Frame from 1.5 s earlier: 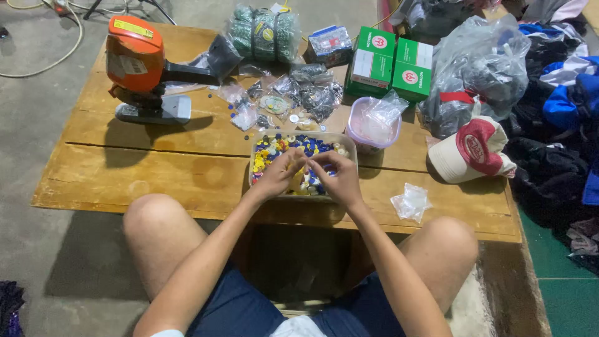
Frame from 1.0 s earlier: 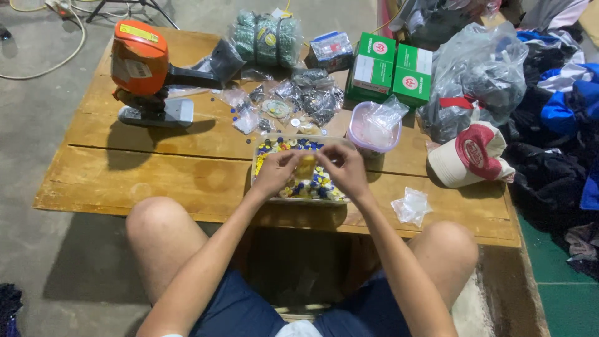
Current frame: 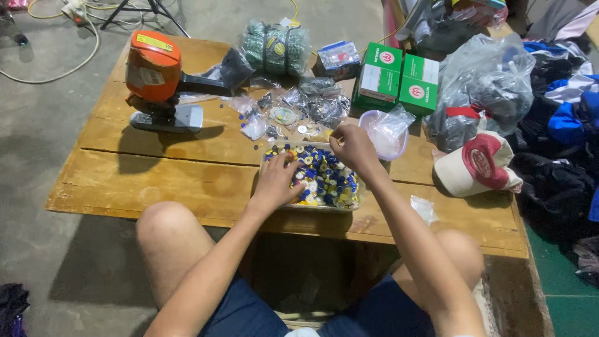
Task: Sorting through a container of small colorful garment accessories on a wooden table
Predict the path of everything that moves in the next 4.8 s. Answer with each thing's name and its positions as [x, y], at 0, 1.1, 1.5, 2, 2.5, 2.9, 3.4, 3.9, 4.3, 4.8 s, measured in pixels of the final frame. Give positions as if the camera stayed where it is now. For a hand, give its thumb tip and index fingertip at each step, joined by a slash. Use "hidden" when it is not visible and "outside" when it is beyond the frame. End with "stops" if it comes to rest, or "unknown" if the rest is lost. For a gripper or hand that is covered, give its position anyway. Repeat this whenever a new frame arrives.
small clear zip bag: [397, 123] [384, 130] [380, 137] [313, 181] [317, 176] [315, 181] [312, 174] stops
left hand: [305, 186]/[300, 165] [308, 173]/[304, 169] [311, 167]/[308, 161] [316, 170]/[315, 166] [324, 175]/[317, 176] [313, 168]/[313, 177] [323, 184]/[313, 159] [314, 186]/[318, 160] stops
right hand: [327, 139]/[332, 138] [371, 147]/[372, 134] [369, 133]/[369, 131] [317, 173]/[317, 169] [319, 172]/[322, 168] [317, 176]/[315, 168] [323, 174]/[317, 167] [315, 176]/[317, 172] [315, 179]/[312, 172] [314, 186]/[310, 164]

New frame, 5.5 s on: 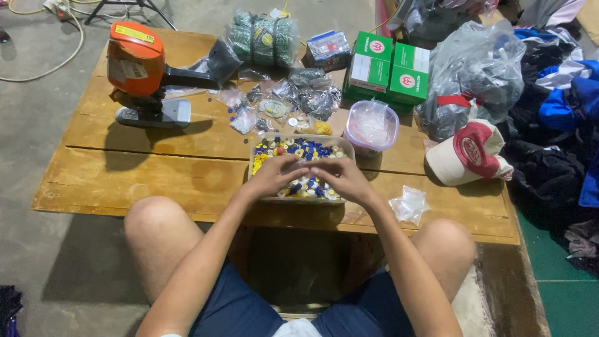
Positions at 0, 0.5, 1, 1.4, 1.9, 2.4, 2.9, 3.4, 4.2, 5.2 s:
small clear zip bag: [301, 170] [291, 161] [292, 164] [293, 168] [294, 169] [293, 166] [290, 164] [291, 164] [297, 169] [297, 171]
left hand: [306, 174]/[306, 170] [302, 163]/[302, 155] [304, 173]/[300, 155] [306, 176]/[302, 158] [306, 177]/[302, 159] [305, 176]/[301, 158] [301, 172]/[297, 154] [301, 174]/[297, 156] [308, 180]/[308, 158] [309, 182]/[308, 160]
right hand: [312, 172]/[304, 163] [319, 181]/[317, 173] [323, 162]/[321, 157] [316, 156]/[312, 150] [314, 157]/[313, 150] [318, 156]/[315, 147] [314, 154]/[312, 144] [306, 158]/[303, 154] [311, 163]/[311, 153] [315, 169]/[309, 161]

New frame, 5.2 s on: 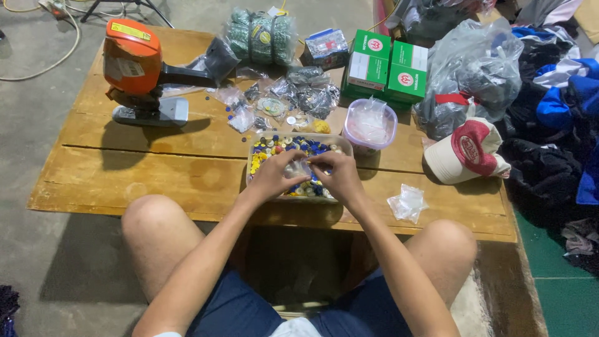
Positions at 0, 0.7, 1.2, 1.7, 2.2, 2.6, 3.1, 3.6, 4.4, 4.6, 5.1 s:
small clear zip bag: [296, 169] [298, 166] [275, 154] [277, 153] [283, 163] [287, 167] [284, 168] [286, 169] [285, 163] [288, 164] [293, 169]
left hand: [307, 180]/[307, 159] [310, 177]/[306, 156] [268, 136]/[278, 137] [292, 152]/[283, 144] [297, 168]/[292, 159] [294, 177]/[292, 162] [290, 177]/[288, 163] [290, 179]/[290, 165] [302, 170]/[300, 160] [304, 173]/[302, 161] [303, 178]/[304, 164]
right hand: [314, 167]/[307, 159] [309, 163]/[304, 152] [319, 182]/[318, 177] [320, 176]/[317, 174] [308, 177]/[306, 172] [314, 172]/[310, 167] [305, 177]/[300, 170] [302, 180]/[299, 176] [302, 166]/[304, 160] [303, 165]/[305, 159] [303, 164]/[302, 155]

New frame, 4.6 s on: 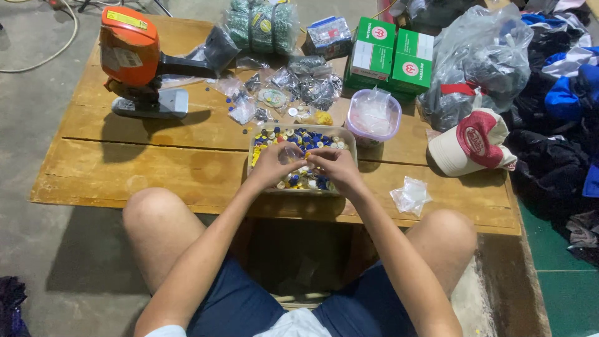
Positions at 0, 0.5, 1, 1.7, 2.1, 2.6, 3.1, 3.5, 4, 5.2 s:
left hand: [306, 165]/[304, 154] [305, 171]/[306, 157] [306, 162]/[286, 154] [292, 164]/[287, 157] [295, 157]/[293, 152] [301, 158]/[294, 146] [301, 160]/[298, 146] [308, 159]/[307, 147] [298, 158]/[301, 148] [303, 169]/[302, 151]
right hand: [305, 157]/[307, 151] [304, 156]/[303, 147] [314, 165]/[313, 159] [309, 171]/[300, 171] [315, 164]/[306, 157] [307, 159]/[307, 155] [306, 159]/[308, 156] [308, 157]/[308, 157] [309, 162]/[309, 158] [313, 149]/[312, 147]

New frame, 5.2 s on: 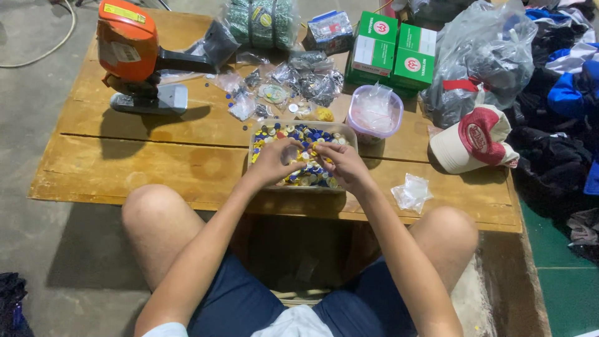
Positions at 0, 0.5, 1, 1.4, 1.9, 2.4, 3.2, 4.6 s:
small clear zip bag: [289, 155] [296, 156] [301, 159] [302, 159] [300, 156] [295, 150] [299, 159] [299, 159]
left hand: [304, 165]/[303, 148] [310, 167]/[302, 153] [304, 169]/[303, 162] [308, 170]/[306, 159] stops
right hand: [314, 146]/[313, 144] [310, 150]/[310, 145] [309, 161]/[306, 154] [316, 160]/[307, 148] [316, 156]/[303, 144] [326, 142]/[316, 138] [316, 153]/[309, 143] [311, 160]/[310, 149]

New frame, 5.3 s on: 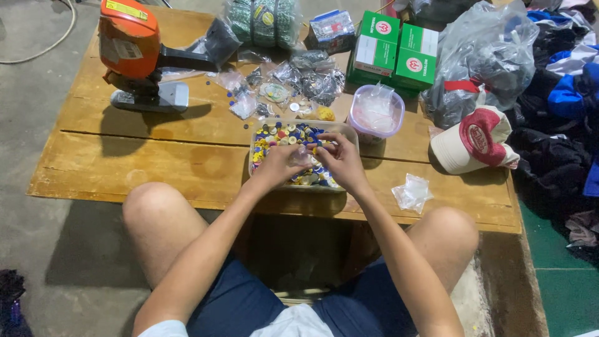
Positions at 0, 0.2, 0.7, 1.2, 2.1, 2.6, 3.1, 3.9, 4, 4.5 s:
small clear zip bag: [300, 158] [302, 158] [305, 158] [304, 157] [300, 153] [294, 149] [303, 156] [301, 155] [301, 153] [283, 151]
left hand: [313, 171]/[306, 157] [313, 170]/[306, 158] [315, 169]/[307, 160] [314, 169]/[300, 163] [315, 148]/[313, 153] [313, 153]/[303, 149] [316, 171]/[311, 158] [318, 175]/[308, 152] [312, 169]/[302, 147] [292, 166]/[281, 157]
right hand: [317, 148]/[316, 134] [317, 147]/[317, 132] [322, 143]/[321, 133] [316, 144]/[313, 134] [335, 137]/[331, 130] [314, 143]/[315, 139] [319, 142]/[319, 140] [311, 150]/[313, 150] [316, 141]/[315, 142] [328, 174]/[327, 169]

